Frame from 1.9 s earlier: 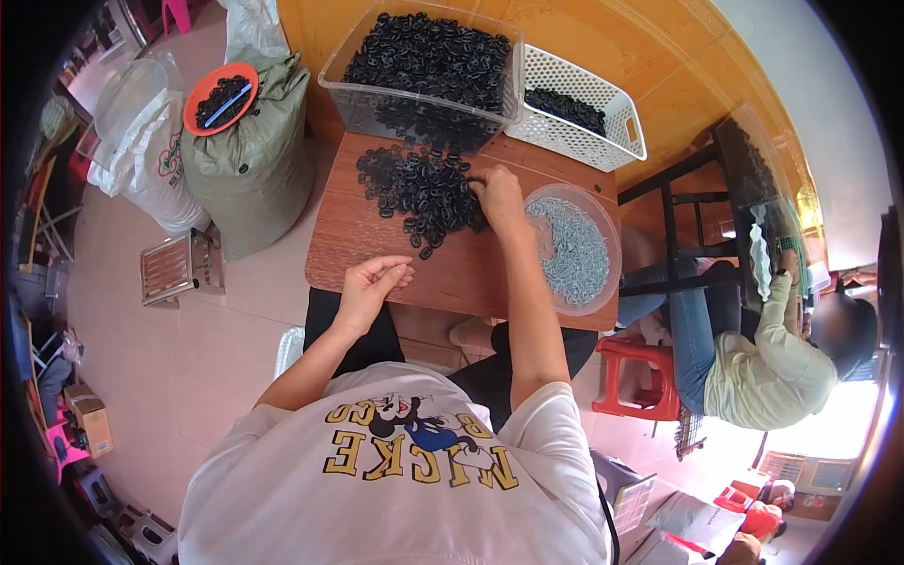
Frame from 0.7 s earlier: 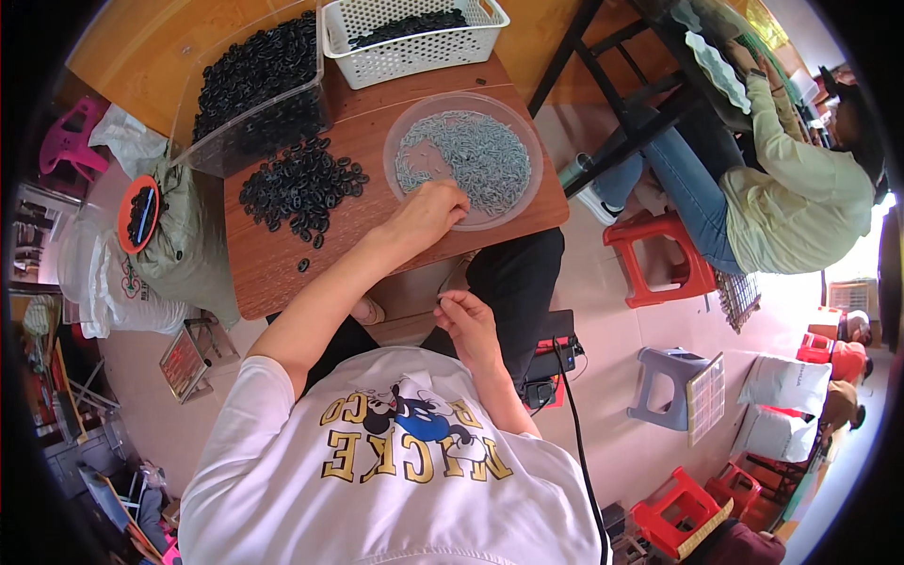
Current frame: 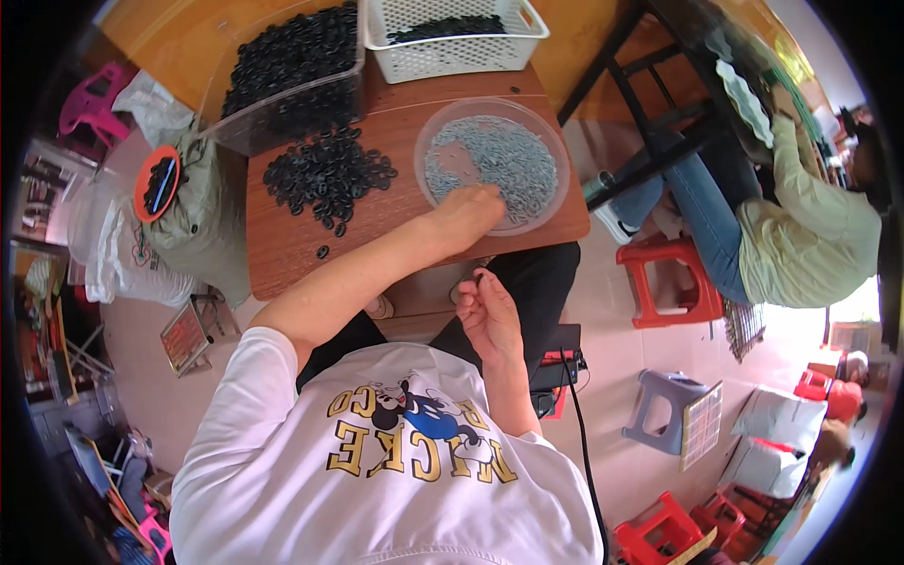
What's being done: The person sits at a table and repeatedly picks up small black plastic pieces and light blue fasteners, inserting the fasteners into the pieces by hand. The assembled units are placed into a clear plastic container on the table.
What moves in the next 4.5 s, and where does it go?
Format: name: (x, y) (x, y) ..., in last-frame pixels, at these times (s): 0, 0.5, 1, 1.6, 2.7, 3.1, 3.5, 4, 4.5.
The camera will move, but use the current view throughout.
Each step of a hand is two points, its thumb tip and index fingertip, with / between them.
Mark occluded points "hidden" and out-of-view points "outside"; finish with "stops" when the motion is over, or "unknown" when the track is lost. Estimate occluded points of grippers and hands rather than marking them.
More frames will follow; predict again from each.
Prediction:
black oval plastic piece: (477, 277) (446, 243) (402, 246) (406, 251) stops
small light blue fastener: hidden (428, 242) (395, 248) (399, 250) (397, 253) (397, 257) (398, 253) (403, 260) (397, 256)
left hand: (489, 214)/(490, 210) (412, 234)/(421, 229) (383, 244)/(383, 236) (386, 249)/(386, 240) (385, 254)/(385, 246) (390, 262)/(390, 252) (383, 253)/(386, 240) (393, 264)/(395, 244) (339, 254)/(333, 239)
right hand: (489, 279)/(480, 275) (452, 246)/(451, 237) (408, 252)/(408, 244) (410, 257)/(412, 251) (408, 259)/(408, 253) (409, 264)/(410, 259) (407, 260)/(407, 254) (409, 268)/(412, 264) (407, 262)/(407, 256)

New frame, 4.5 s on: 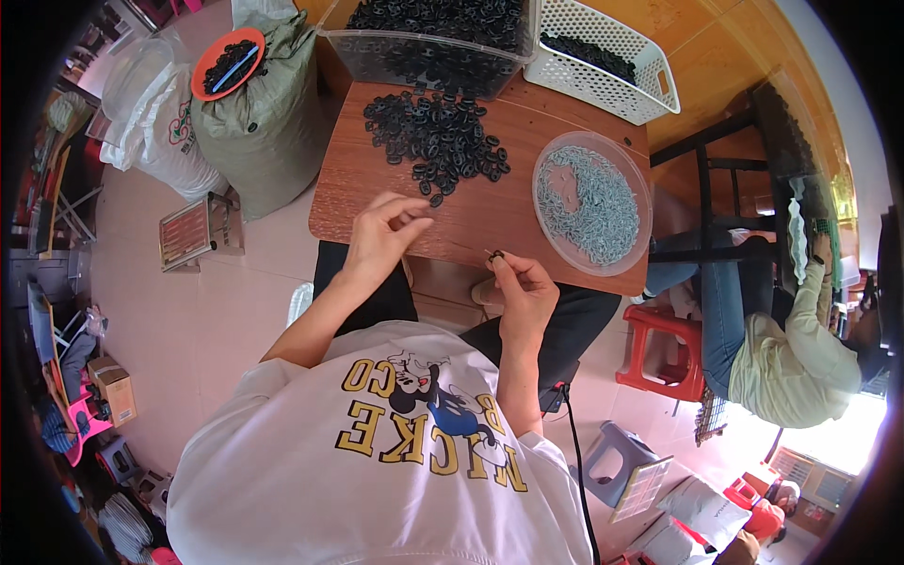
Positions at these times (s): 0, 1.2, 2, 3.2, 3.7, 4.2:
black oval plastic piece: (496, 256) (476, 230) (467, 236) (459, 234) (463, 194) hidden
black oval plastic cap: hidden (458, 215) (467, 227) (458, 231) (462, 194) hidden
small light blue fastener: (489, 251) (473, 223) hidden hidden hidden hidden
left hand: (426, 224)/(425, 206) (445, 213)/(457, 201) (454, 234)/(466, 220) (449, 239)/(456, 224) (421, 212)/(422, 183) (381, 192)/(388, 177)
right hand: (497, 261)/(498, 256) (483, 234)/(484, 226) (474, 240)/(474, 233) (461, 243)/(466, 222) (478, 196)/(478, 176) (430, 171)/(433, 167)

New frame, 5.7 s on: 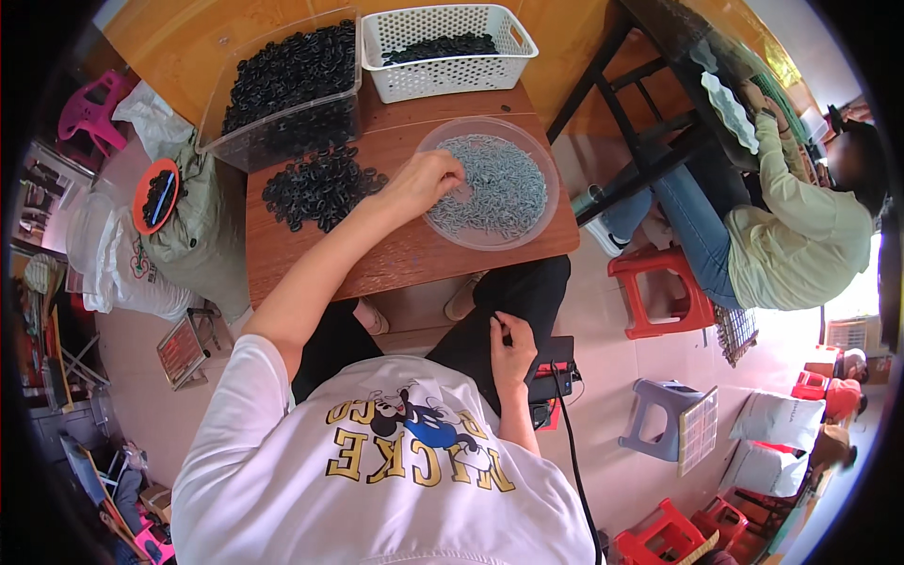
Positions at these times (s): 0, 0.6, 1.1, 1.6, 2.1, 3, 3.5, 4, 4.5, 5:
small light blue fastener: hidden hidden (455, 188) (455, 186) (383, 236) (353, 245) (337, 249) (338, 255) (343, 254) (344, 259)
left hand: (455, 182)/(456, 176) (464, 180)/(465, 176) (450, 190)/(452, 185) (446, 186)/(452, 184) (374, 240)/(380, 239) (304, 259)/(303, 250) (327, 257)/(326, 245) (331, 262)/(332, 250) (331, 259)/(335, 249) (336, 264)/(339, 253)
right hand: (495, 321)/(499, 314) (486, 317)/(489, 311) (478, 296)/(482, 289) (467, 224)/(465, 210) (388, 243)/(383, 243) (346, 237)/(344, 224) (349, 254)/(344, 242) (349, 261)/(345, 251) stops

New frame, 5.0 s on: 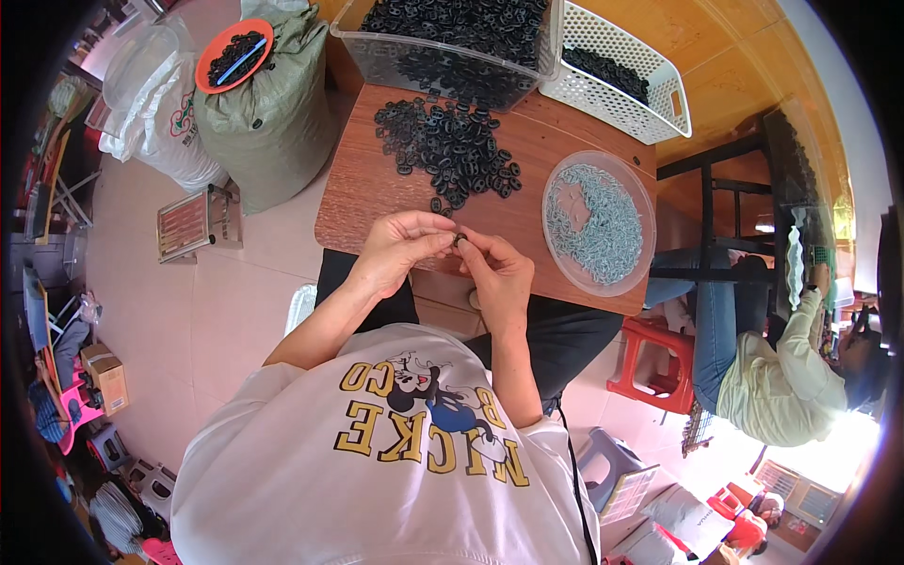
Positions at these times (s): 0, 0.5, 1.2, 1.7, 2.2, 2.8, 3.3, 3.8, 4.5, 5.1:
black oval plastic piece: (459, 239) (453, 253) (481, 254) (487, 256) (491, 262) (489, 262) (492, 263) (492, 265) (544, 147) hidden
black oval plastic cap: hidden (444, 215) (447, 212) (465, 245) (487, 241) (495, 253) (494, 261) (493, 264) (544, 147) hidden
small light blue fastener: (455, 236) (450, 252) (474, 251) (481, 253) (492, 254) hidden hidden hidden hidden hidden
left hand: (445, 237)/(451, 226) (441, 250)/(445, 238) (439, 225)/(440, 209) (457, 249)/(464, 234) (473, 242)/(479, 232) (481, 256)/(487, 247) (479, 276)/(490, 252) (475, 277)/(487, 254) (447, 246)/(444, 206) (404, 246)/(411, 229)
right hand: (464, 247)/(461, 232) (458, 260)/(458, 247) (482, 260)/(483, 249) (491, 261)/(491, 252) (498, 266)/(499, 257) (495, 267)/(495, 258) (493, 277)/(500, 249) (490, 277)/(498, 253) (558, 157)/(557, 141) (580, 231)/(582, 223)

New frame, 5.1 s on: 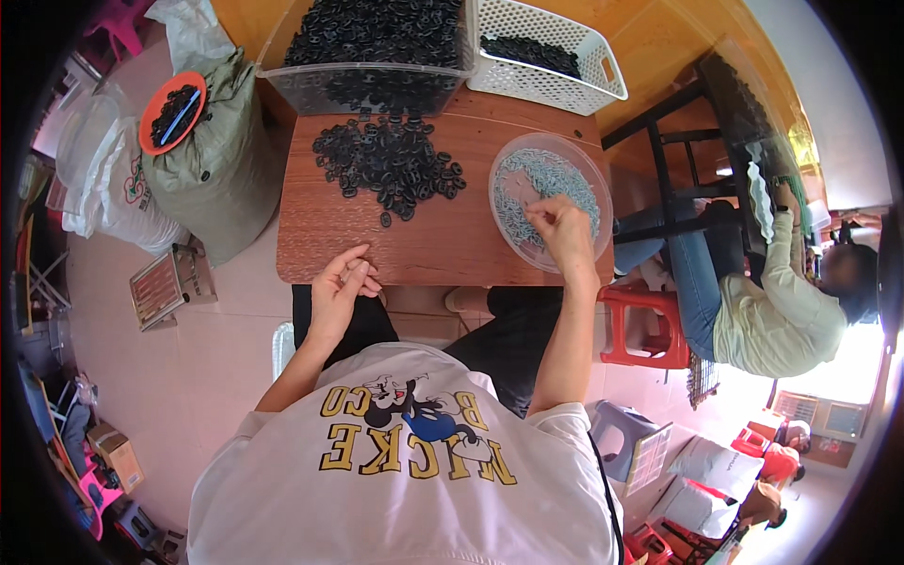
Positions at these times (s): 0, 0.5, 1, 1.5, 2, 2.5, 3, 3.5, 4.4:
black oval plastic piece: hidden hidden hidden hidden (421, 242) (457, 313) (442, 291) (435, 261) (429, 261)
left hand: (363, 266)/(368, 248) (365, 265)/(369, 249) (368, 266)/(373, 252) (368, 267)/(372, 252) (382, 260)/(388, 246) (395, 193)/(399, 183) (371, 228)/(369, 219) (407, 253)/(415, 246) (410, 256)/(413, 244)
right hand: (532, 215)/(533, 207) (431, 221)/(428, 209) (420, 226)/(420, 208) (413, 212)/(414, 203) (428, 239)/(420, 238) (464, 310)/(457, 302) (449, 291)/(443, 279) (441, 264)/(439, 254) (434, 267)/(431, 259)

